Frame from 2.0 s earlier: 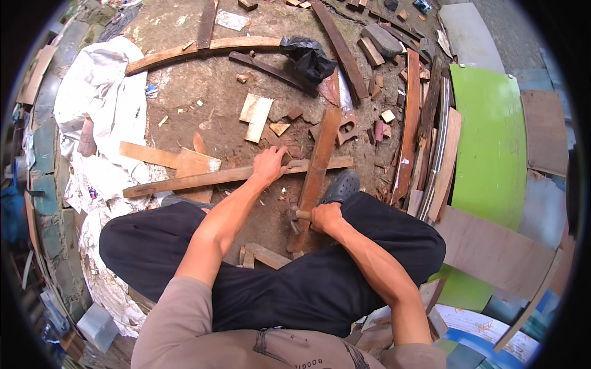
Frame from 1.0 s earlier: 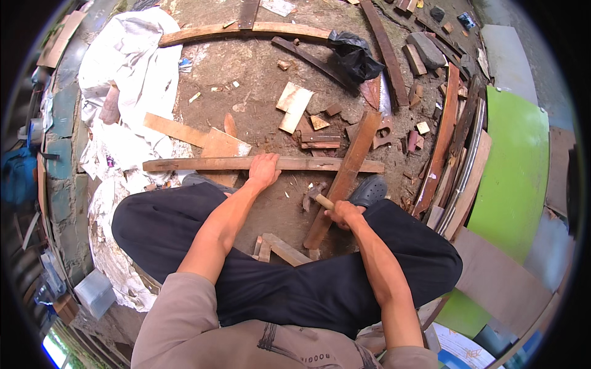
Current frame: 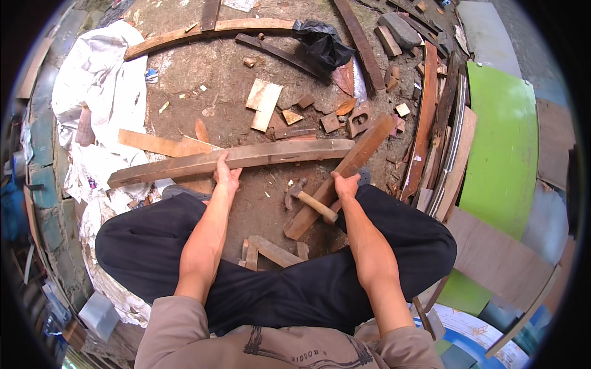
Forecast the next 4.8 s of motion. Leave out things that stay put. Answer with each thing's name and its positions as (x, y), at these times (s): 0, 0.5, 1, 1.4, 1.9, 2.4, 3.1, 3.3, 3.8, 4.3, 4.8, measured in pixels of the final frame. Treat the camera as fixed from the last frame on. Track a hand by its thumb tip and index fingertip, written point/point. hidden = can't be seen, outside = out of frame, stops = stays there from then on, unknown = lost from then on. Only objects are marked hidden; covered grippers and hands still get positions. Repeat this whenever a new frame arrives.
long wooden beam: (231, 158) (182, 150) (175, 182) (166, 189) (147, 178) (129, 161) (130, 140) (130, 145) (128, 136) (128, 139) (131, 142)
claw hammer with wooden handle: (311, 201) (311, 201) (271, 161) (276, 182) (270, 172) (292, 192) (299, 182) (293, 167) (269, 155) (275, 165) (287, 163)
short orange-brown plank: (342, 175) (329, 170) (334, 172) stops
left hand: (227, 151)/(227, 157) (156, 161)/(164, 151) (142, 207)/(141, 179) (120, 211)/(119, 183) (114, 185)/(125, 169) (146, 149)/(137, 155) (122, 132)/(132, 117) (125, 132)/(134, 124) (140, 119)/(144, 113) (139, 127)/(144, 116) (140, 128)/(144, 119)
right hand: (333, 173)/(354, 175) (323, 153)/(346, 147) (264, 170)/(273, 153) (261, 158)/(263, 148) (264, 180)/(273, 171) (283, 197)/(290, 188) (302, 195)/(306, 194) (286, 182)/(295, 192) (266, 175)/(271, 177) (265, 179)/(272, 181) (272, 173)/(278, 172)

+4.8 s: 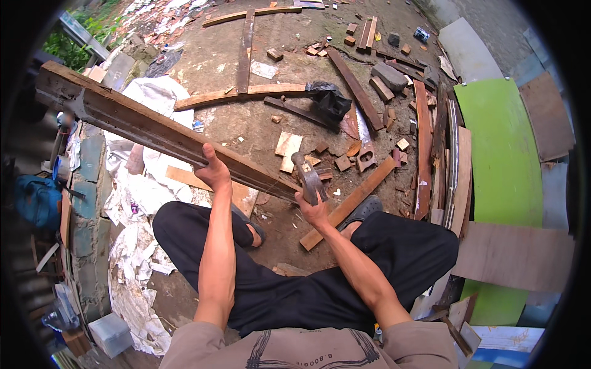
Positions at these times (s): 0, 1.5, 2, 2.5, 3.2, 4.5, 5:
long wooden beam: (201, 150) (225, 173) (251, 201) (247, 191) stops
claw hammer with wooden handle: (309, 189) (321, 198) (351, 206) (330, 221) (327, 216) (311, 206) (313, 205)
left hand: (209, 143)/(206, 145) (199, 148)/(211, 156) (244, 182)/(251, 199) (231, 173)/(242, 188) (289, 217)/(261, 186) stops
right hand: (298, 192)/(302, 195) (312, 206)/(318, 212) (342, 213)/(346, 222) (323, 229)/(330, 230) (322, 222)/(329, 222) (312, 216)/(318, 216) (312, 213)/(318, 213)

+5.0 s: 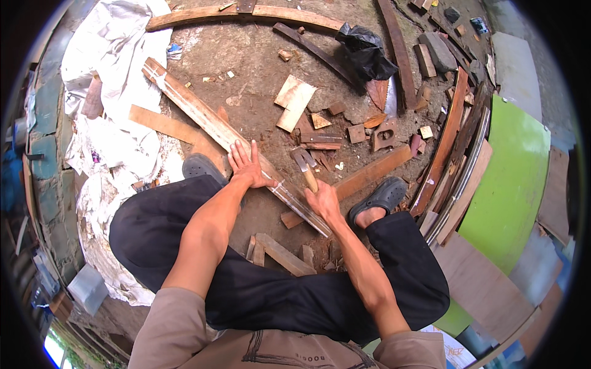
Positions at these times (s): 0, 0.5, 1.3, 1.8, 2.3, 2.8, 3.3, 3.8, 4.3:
claw hammer with wooden handle: (310, 179) (315, 180) (310, 177) (316, 181) (312, 195) (302, 188) (299, 182) (302, 174) (307, 175)

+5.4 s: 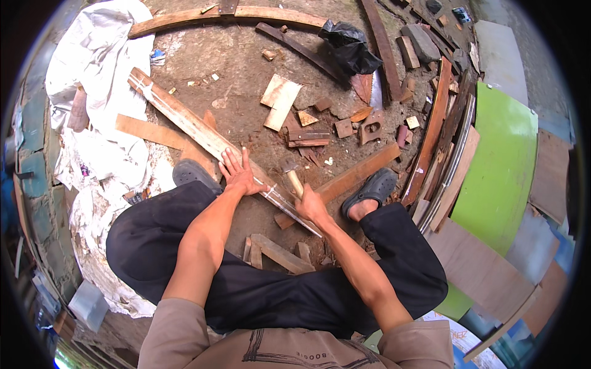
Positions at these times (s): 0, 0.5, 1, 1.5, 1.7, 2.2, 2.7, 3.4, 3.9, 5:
long wooden beam: (222, 150) (222, 151) (221, 150) (223, 155) (223, 154) (222, 151) (223, 155) (224, 157) (229, 160) (242, 148)
claw hammer with wooden handle: (295, 183) (294, 180) (290, 191) (291, 190) (290, 171) (289, 188) (296, 197) (319, 205) (354, 237) (360, 225)
right hand: (297, 199)/(304, 191) (293, 194)/(301, 185) (294, 206)/(299, 198) (293, 202)/(298, 195) (291, 194)/(298, 186) (291, 201)/(297, 192) (298, 210)/(303, 204) (317, 221)/(322, 218) (344, 254)/(347, 252) (346, 239)/(349, 238)

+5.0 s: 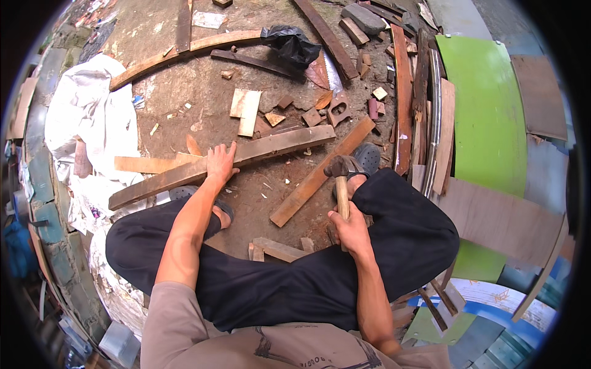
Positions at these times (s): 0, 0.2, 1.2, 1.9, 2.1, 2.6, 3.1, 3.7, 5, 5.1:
long wooden beam: (223, 160) (219, 156) (220, 165) (214, 171) (220, 167) (216, 171) hidden hidden hidden (219, 170)
claw hammer with wooden handle: (343, 196) (336, 192) (330, 192) (294, 150) (289, 189) (298, 160) (288, 169) (291, 174) (288, 185) (279, 195)
left hand: (236, 170)/(233, 145) (232, 170)/(223, 147) (247, 178)/(242, 150) stops
right hand: (331, 213)/(336, 213) (324, 209)/(328, 209) (319, 205)/(327, 210) (279, 162)/(284, 164) (287, 203)/(293, 203) (281, 169)/(287, 171) (283, 182)/(288, 183) (286, 186)/(291, 189) (296, 191)/(300, 187) (293, 197)/(296, 191)

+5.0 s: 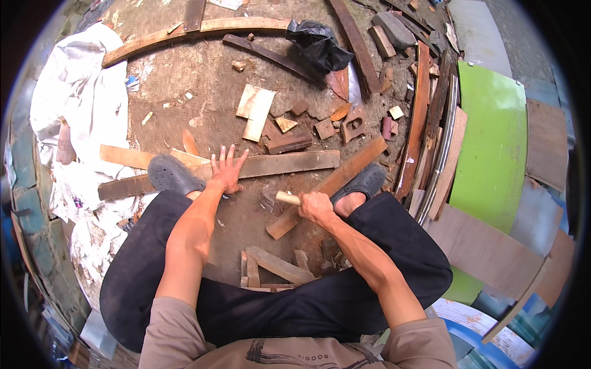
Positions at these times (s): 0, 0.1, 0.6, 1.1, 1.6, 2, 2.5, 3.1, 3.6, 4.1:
long wooden beam: hidden (216, 172) (220, 170) (220, 169) (224, 183) (233, 194) (248, 183) (236, 173) (232, 168) (244, 169)
claw hammer with wooden handle: (290, 198) (280, 208) (294, 202) (323, 198) (360, 236) (343, 243) (361, 237) (356, 217) (348, 215) (383, 209)
right hand: (298, 206)/(302, 201) (294, 212)/(297, 206) (305, 208)/(308, 203) (341, 210)/(344, 209) (375, 252)/(377, 248) (361, 258)/(361, 251) (352, 253)/(356, 256) (346, 225)/(350, 235) (339, 223)/(343, 234) (371, 210)/(368, 221)

